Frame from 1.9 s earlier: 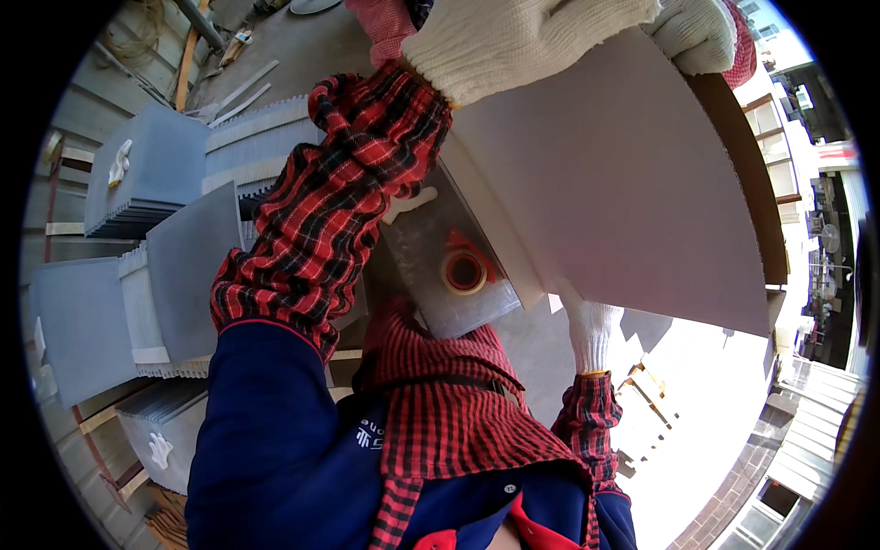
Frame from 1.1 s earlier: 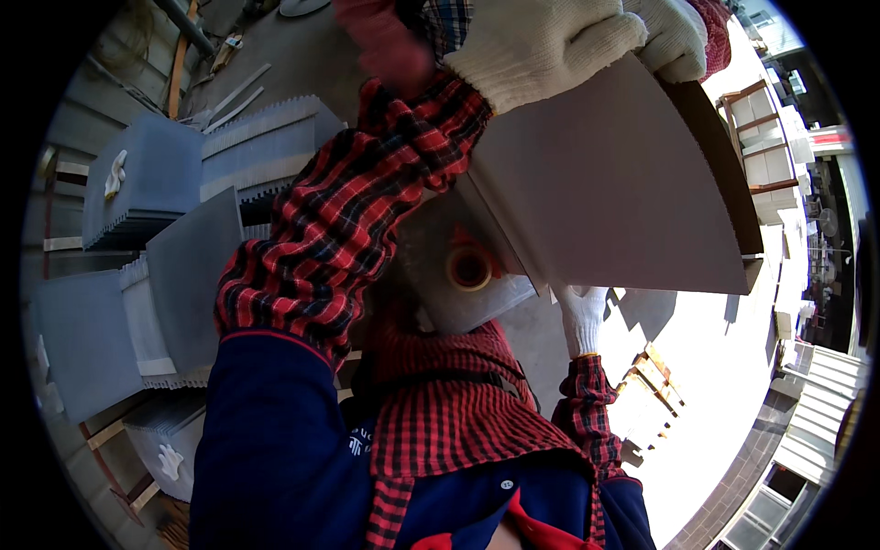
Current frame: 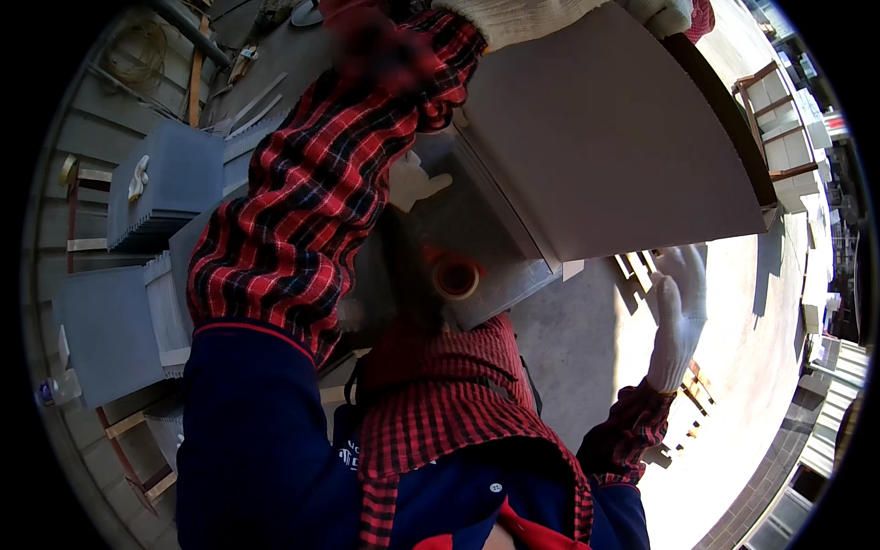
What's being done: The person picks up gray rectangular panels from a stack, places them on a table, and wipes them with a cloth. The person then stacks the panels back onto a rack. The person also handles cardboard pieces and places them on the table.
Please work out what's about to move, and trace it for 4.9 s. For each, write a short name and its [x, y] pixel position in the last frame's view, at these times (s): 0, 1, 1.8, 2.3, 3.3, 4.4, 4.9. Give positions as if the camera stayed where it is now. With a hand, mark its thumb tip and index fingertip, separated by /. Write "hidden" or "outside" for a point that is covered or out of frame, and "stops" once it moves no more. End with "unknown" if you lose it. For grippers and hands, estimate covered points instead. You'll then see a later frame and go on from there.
white cardboard box: [605, 151] [581, 176] [543, 189] [526, 173] [550, 191] [529, 176] [507, 179]
red tape dispenser: [454, 275] [454, 275] [454, 275] [454, 275] [454, 275] [454, 275] [469, 295]
left hand: outside [583, 65]/[575, 63] [523, 94]/[520, 96] [510, 106]/[509, 112] [548, 174]/[550, 141] [573, 231]/[621, 194] [569, 227]/[612, 200]
right hand: [660, 278]/[684, 241] [678, 213]/[667, 226] [604, 203]/[610, 209] [579, 225]/[592, 228] [606, 222]/[596, 210] [572, 232]/[592, 198] [489, 267]/[494, 251]

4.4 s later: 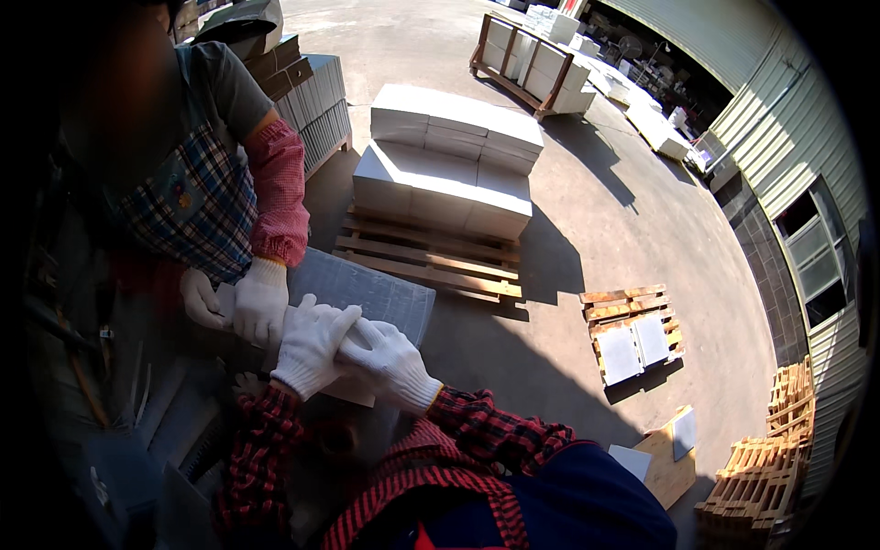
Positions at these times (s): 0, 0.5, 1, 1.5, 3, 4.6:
white cardboard box: [309, 344] [307, 350] [299, 335] [297, 340] [256, 364] [316, 371]
red tape dispenser: [334, 440] [360, 442] [382, 443] [473, 399] [309, 361] [425, 379]
left hand: [357, 361]/[361, 310] [358, 356]/[367, 314] [360, 358]/[365, 314] [366, 371]/[345, 340] [193, 302]/[201, 308] [290, 357]/[294, 303]
right hand: [352, 366]/[339, 337] [352, 413]/[347, 399] [388, 437]/[382, 430] [485, 396]/[473, 367] [362, 359]/[328, 333] [461, 385]/[429, 364]

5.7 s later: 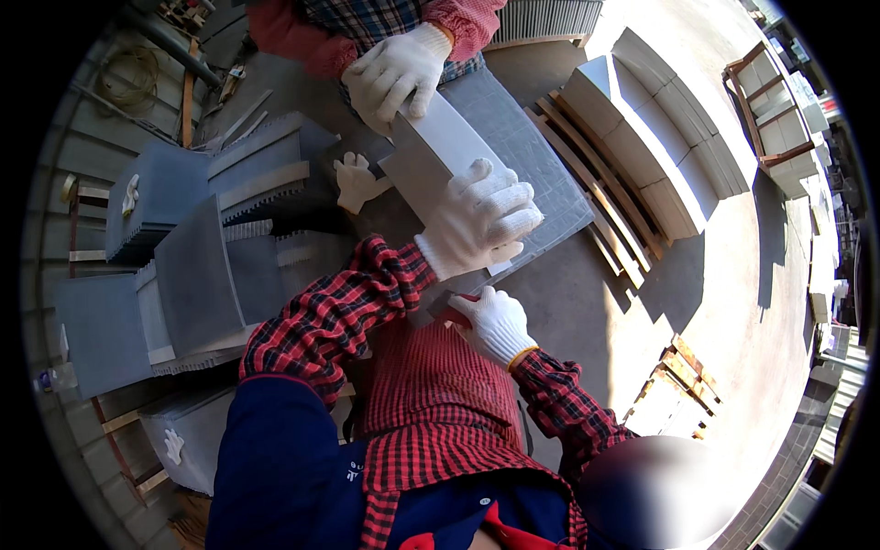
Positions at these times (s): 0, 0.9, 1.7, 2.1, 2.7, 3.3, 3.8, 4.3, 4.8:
white cardboard box: [443, 168] [445, 165] [498, 157] [445, 168] [494, 134] [523, 120] [530, 137] [506, 115] [520, 137]
red tape dispenser: [454, 311] [413, 279] stops
bundle of gray panels: hidden hidden hidden [414, 183] [495, 133] [509, 126] hidden hidden hidden
left hand: [521, 235]/[530, 218] [497, 287]/[497, 285] [477, 227]/[483, 222] [511, 260]/[492, 252] [567, 217]/[543, 210] [568, 173]/[552, 139] [523, 118]/[498, 83] [488, 98]/[466, 103] [501, 133]/[484, 90]
right hand: [463, 324]/[460, 305] [477, 211]/[509, 135] [579, 155]/[567, 138] [544, 190]/[530, 198] [548, 230]/[537, 226] [556, 214]/[545, 208] [569, 154]/[545, 134] [539, 153]/[537, 111] [557, 194]/[596, 159]

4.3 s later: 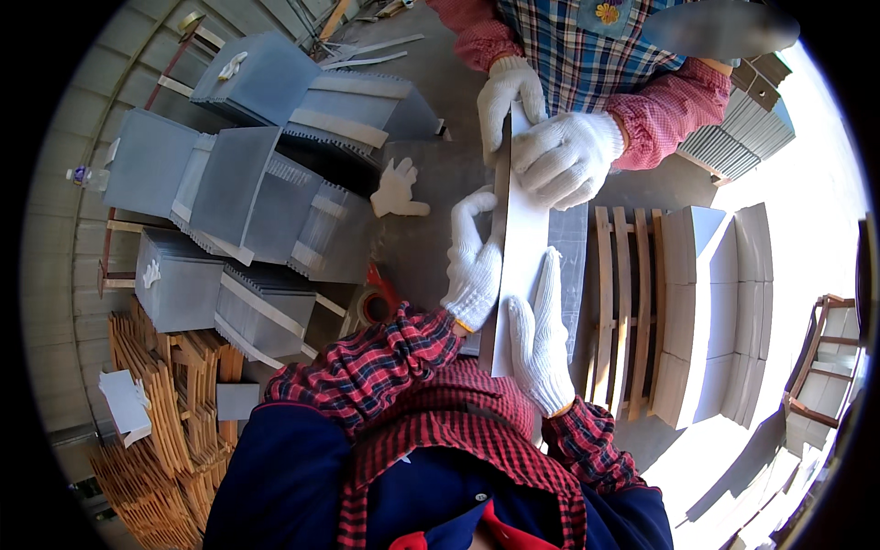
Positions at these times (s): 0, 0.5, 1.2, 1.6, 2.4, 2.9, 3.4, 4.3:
white cardboard box: [520, 241] [509, 278] [508, 258] [518, 245] [502, 245] [517, 234] [507, 246] [507, 246]
red tape dispenser: [377, 301] [377, 301] [377, 301] [377, 301] [377, 301] [377, 301] [396, 305] [369, 377]
left hand: [505, 217]/[491, 204] [483, 264]/[488, 216] [494, 321]/[557, 327] [490, 337]/[550, 332] [492, 339]/[537, 352] [502, 344]/[552, 322] [334, 273]/[347, 268] [362, 313]/[400, 336]
right hand: [510, 303]/[553, 256] [499, 348]/[568, 342] [518, 358]/[557, 342] [535, 363]/[552, 342] [482, 349]/[510, 342] [403, 336]/[437, 332] [410, 305]/[420, 299] [403, 399]/[406, 379]

